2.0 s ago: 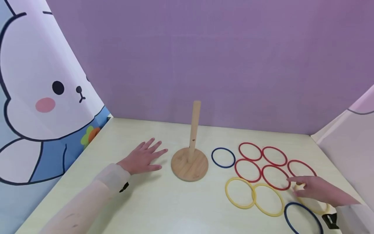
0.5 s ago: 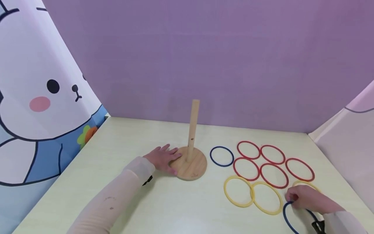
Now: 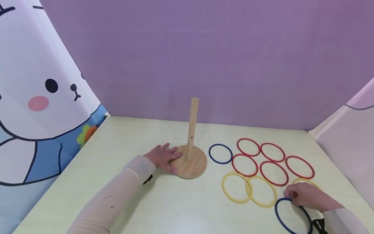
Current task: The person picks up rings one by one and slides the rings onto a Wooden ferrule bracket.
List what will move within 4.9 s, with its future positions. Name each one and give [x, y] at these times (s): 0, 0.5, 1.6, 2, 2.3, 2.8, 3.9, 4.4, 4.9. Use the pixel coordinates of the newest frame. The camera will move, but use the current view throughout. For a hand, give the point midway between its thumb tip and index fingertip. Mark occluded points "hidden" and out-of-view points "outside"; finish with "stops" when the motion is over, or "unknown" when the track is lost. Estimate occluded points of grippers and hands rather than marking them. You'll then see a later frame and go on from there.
blue plastic ring: [293, 216] [283, 211] [247, 164] [235, 140] [232, 126] [216, 105] [200, 108] [197, 121] [195, 129]
right hand: [289, 201] [287, 199] [259, 162] [248, 141] [247, 126] [232, 105] [215, 111] [209, 123] [207, 132]

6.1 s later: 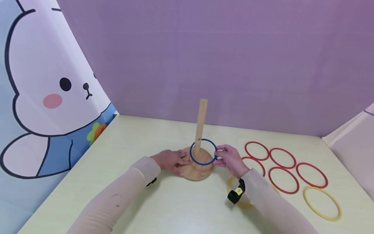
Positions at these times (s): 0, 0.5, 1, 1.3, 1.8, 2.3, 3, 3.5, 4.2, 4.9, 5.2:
blue plastic ring: [203, 152] [205, 157] [205, 158] [204, 159] [201, 163] [198, 165] stops
yellow plastic ring: [241, 192] [241, 192] [241, 192] [241, 192] [241, 192] [241, 192] [241, 192] [241, 192] [242, 191] [238, 191] [237, 183]
right hand: [215, 151] [215, 155] [214, 156] [214, 157] [210, 158] [207, 159] [221, 158] [240, 170] [239, 179] [238, 178] [239, 171]

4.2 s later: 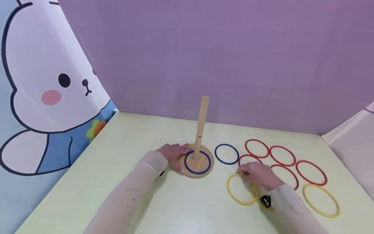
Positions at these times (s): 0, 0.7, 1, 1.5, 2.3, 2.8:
yellow plastic ring: [243, 189] [239, 189] [237, 181] [237, 162] [233, 120] hidden
right hand: [239, 177] [238, 176] [239, 169] [242, 151] [244, 113] unknown

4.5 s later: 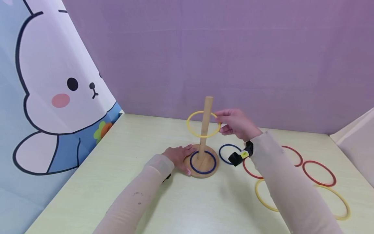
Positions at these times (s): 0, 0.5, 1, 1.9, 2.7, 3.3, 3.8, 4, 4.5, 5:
yellow plastic ring: [204, 124] [204, 134] [202, 144] [206, 157] [205, 161] stops
yellow plastic ring: [271, 195] [271, 195] [271, 195] [271, 195] [271, 195] [271, 195] [272, 196] [272, 198] [268, 199] [260, 195]
right hand: [213, 118] [212, 128] [211, 138] [211, 151] [226, 164] [267, 182] [272, 183] [270, 184] [269, 187] [266, 187]

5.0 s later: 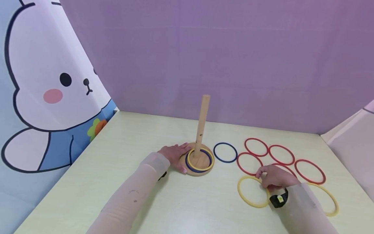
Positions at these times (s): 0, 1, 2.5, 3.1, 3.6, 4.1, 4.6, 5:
yellow plastic ring: [254, 192] [238, 161] [233, 96] [211, 100] [210, 110] [206, 123] [202, 135] [200, 143]
right hand: [260, 185] [246, 156] [243, 104] [223, 107] [221, 115] [217, 127] [214, 135] [211, 138]

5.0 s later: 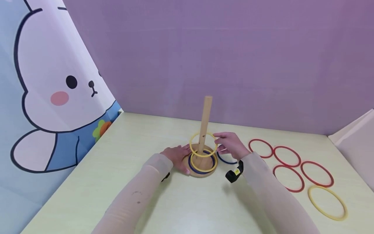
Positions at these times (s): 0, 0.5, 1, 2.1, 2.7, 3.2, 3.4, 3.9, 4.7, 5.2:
yellow plastic ring: [203, 144] [204, 150] [203, 157] stops
blue plastic ring: [229, 153] [229, 153] [229, 153] [229, 154] [230, 158] [230, 170] [230, 173] [231, 173] [233, 159] [236, 141]
right hand: [214, 139] [210, 142] [208, 148] [226, 147] [226, 151] [228, 159] [229, 163] [232, 162] [241, 152] [247, 138]

